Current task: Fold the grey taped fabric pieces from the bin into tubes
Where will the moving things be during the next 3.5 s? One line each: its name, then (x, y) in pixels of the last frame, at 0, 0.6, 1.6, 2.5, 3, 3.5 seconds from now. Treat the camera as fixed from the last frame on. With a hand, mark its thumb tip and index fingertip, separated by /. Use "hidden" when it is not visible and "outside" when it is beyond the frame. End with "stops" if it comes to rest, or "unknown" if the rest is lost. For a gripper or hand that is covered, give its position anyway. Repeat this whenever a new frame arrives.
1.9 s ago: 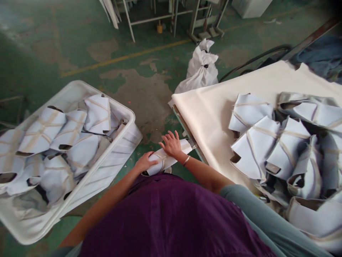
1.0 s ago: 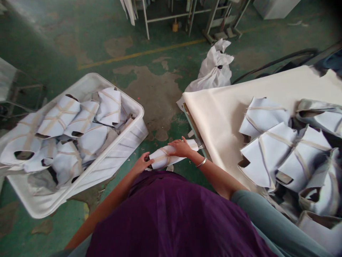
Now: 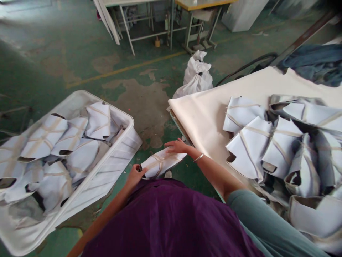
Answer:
grey fabric piece with beige tape: (161, 162) (162, 163) (70, 199) hidden outside outside
left hand: (147, 167)/(141, 165) (144, 169)/(143, 177) (100, 177)/(105, 176) outside outside outside

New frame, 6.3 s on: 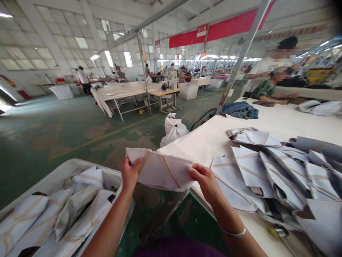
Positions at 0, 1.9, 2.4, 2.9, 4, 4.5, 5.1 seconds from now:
grey fabric piece with beige tape: (160, 170) (148, 240) (167, 210) (171, 207) (170, 207) stops
right hand: (191, 167)/(192, 172) (171, 209)/(171, 210) (182, 194)/(186, 196) (182, 194)/(186, 197) (183, 198)/(182, 195) (179, 209)/(171, 204) (177, 211)/(170, 204)

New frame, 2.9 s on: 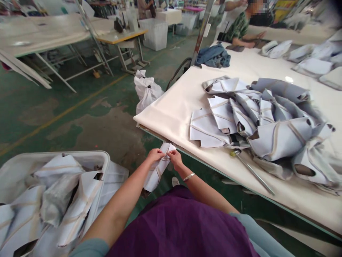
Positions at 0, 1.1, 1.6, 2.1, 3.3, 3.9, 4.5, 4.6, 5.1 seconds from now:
left hand: (165, 155)/(163, 156) (166, 154)/(161, 150) (165, 155)/(161, 150) (163, 160)/(163, 152) (160, 164)/(158, 154) (149, 183)/(150, 167) (145, 183)/(146, 175) stops
right hand: (167, 153)/(170, 154) (168, 155)/(166, 153) (166, 165)/(158, 164) (165, 167)/(158, 164) (164, 172)/(157, 167) (167, 166)/(159, 161) (150, 180)/(150, 179) (150, 179)/(151, 179) (147, 181)/(149, 180)

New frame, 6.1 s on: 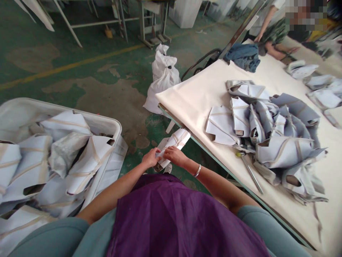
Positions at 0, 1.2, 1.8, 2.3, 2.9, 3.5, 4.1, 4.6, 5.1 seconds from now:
right hand: (164, 158)/(165, 157) (169, 153)/(167, 152) (166, 152)/(166, 149) (166, 150)/(166, 147) (175, 132)/(175, 126) (166, 141)/(163, 134) (172, 132)/(170, 126) (162, 144)/(160, 139) (161, 144)/(161, 143)

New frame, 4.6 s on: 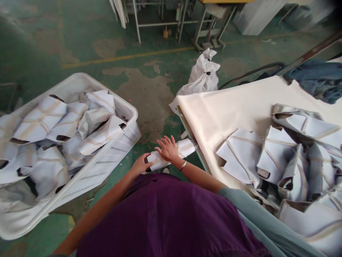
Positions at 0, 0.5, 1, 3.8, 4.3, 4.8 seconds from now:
grey fabric piece with beige tape: (242, 154) (242, 154) (242, 154) (242, 154) (248, 153) (255, 153)
right hand: (159, 146)/(161, 141) (159, 146)/(161, 145) (153, 151)/(156, 146) (158, 155)/(159, 161) (231, 145)/(227, 149) (273, 158)/(257, 163)

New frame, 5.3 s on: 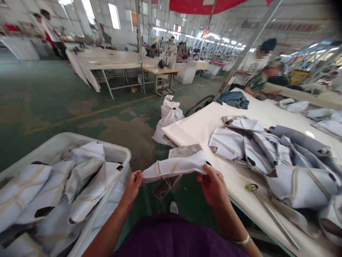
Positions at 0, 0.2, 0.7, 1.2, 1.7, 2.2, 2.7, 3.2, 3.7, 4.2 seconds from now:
grey fabric piece with beige tape: (175, 166) (146, 179) (116, 227) (149, 201) (175, 179) (182, 175) (183, 171) (181, 171) stops
left hand: (142, 174)/(143, 172) (115, 193)/(120, 184) (93, 231)/(91, 229) (129, 215)/(130, 209) (158, 197)/(159, 187) (183, 167)/(182, 166) (185, 165)/(183, 164) (185, 164)/(184, 163) (190, 157)/(184, 157) (186, 162)/(183, 156)
right hand: (204, 166)/(202, 175) (183, 166)/(177, 172) (148, 201)/(148, 201) (171, 185)/(170, 184) (189, 165)/(191, 162) (186, 165)/(189, 166) (188, 162)/(191, 164) (188, 164)/(191, 165) (189, 164)/(191, 165) (191, 164)/(190, 159)

